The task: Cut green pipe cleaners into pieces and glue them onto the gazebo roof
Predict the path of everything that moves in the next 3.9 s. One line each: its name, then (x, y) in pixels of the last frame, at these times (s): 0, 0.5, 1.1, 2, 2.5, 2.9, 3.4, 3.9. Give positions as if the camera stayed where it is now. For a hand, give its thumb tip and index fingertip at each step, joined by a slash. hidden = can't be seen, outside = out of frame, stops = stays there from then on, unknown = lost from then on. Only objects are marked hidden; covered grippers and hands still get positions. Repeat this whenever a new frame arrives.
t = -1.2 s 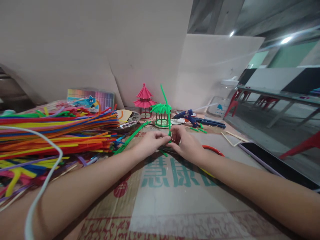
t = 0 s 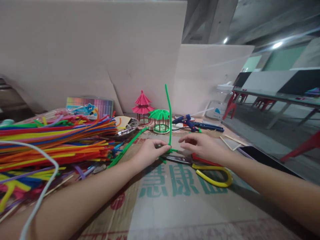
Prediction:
long green pipe cleaner: (170, 115) (181, 114) (181, 118) (185, 115) (171, 115) (172, 112) stops
scissors with yellow and red handles: (194, 164) (194, 164) (194, 164) (194, 164) (193, 163) (193, 163) (192, 138) (181, 143)
short green pipe cleaner piece: hidden hidden hidden hidden hidden hidden (171, 144) (164, 144)
left hand: (172, 147)/(170, 150) (172, 149)/(172, 151) (168, 144)/(171, 142) (174, 152)/(175, 152) (173, 146)/(171, 151) (172, 145)/(172, 150) (174, 149)/(174, 154) (176, 154)/(178, 154)
right hand: (181, 144)/(179, 145) (170, 146)/(173, 148) (179, 139)/(181, 142) (172, 146)/(178, 150) (199, 162)/(189, 151) (205, 168)/(190, 160) (183, 146)/(185, 134) (172, 149)/(174, 138)

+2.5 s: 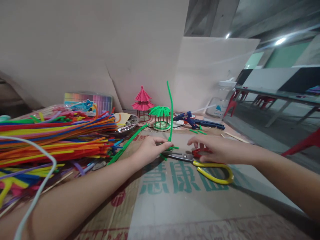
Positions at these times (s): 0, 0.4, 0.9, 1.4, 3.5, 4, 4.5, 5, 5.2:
scissors with yellow and red handles: (194, 160) (194, 160) (194, 135) (182, 140) hidden (200, 145) stops
short green pipe cleaner piece: hidden hidden (171, 141) (165, 142) (172, 142) stops
left hand: (174, 144)/(172, 149) (173, 142)/(172, 147) (175, 146)/(175, 151) (177, 151)/(179, 151) (175, 148)/(176, 151) stops
right hand: (200, 159)/(190, 149) (207, 165)/(191, 158) (184, 143)/(187, 131) (173, 146)/(175, 135) unknown

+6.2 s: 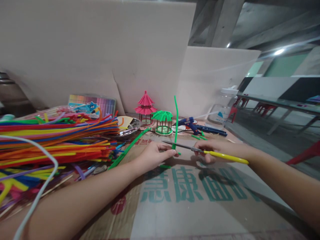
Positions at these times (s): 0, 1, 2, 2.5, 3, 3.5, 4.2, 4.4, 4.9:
long green pipe cleaner: (178, 122) (169, 127) (179, 119) (180, 124) (177, 123) (167, 117) (175, 121) stops
scissors with yellow and red handles: (202, 151) hidden (192, 166) stops
left hand: (177, 152)/(179, 156) (162, 141)/(163, 142) (172, 144)/(175, 141) (176, 149)/(176, 152) (177, 152)/(176, 156) (173, 141)/(170, 146) (176, 150)/(176, 151) stops

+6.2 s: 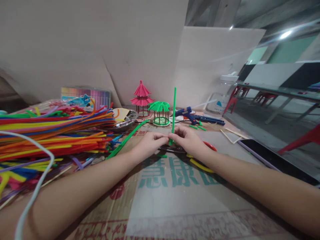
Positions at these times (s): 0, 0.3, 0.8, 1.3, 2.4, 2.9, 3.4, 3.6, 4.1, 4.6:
scissors with yellow and red handles: (187, 155) (187, 155) (187, 155) hidden hidden (204, 143) stops
right hand: (169, 135)/(172, 137) (168, 135)/(174, 139) (181, 144)/(180, 143) unknown

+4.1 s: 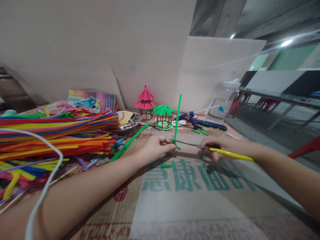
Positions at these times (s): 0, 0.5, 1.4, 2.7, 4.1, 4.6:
long green pipe cleaner: (178, 118) (177, 119) (174, 129) (173, 126) (177, 122) (179, 121)
scissors with yellow and red handles: (208, 149) (208, 148) (208, 148) (197, 165) stops
left hand: (178, 146)/(176, 151) (177, 147)/(176, 151) (171, 141)/(170, 143) (170, 139)/(170, 140) (175, 142)/(173, 147) (175, 144)/(175, 147)
right hand: (209, 160)/(208, 155) (210, 160)/(207, 155) (208, 158)/(205, 152) (174, 133)/(178, 135) (171, 138)/(175, 139) (172, 138)/(177, 139)

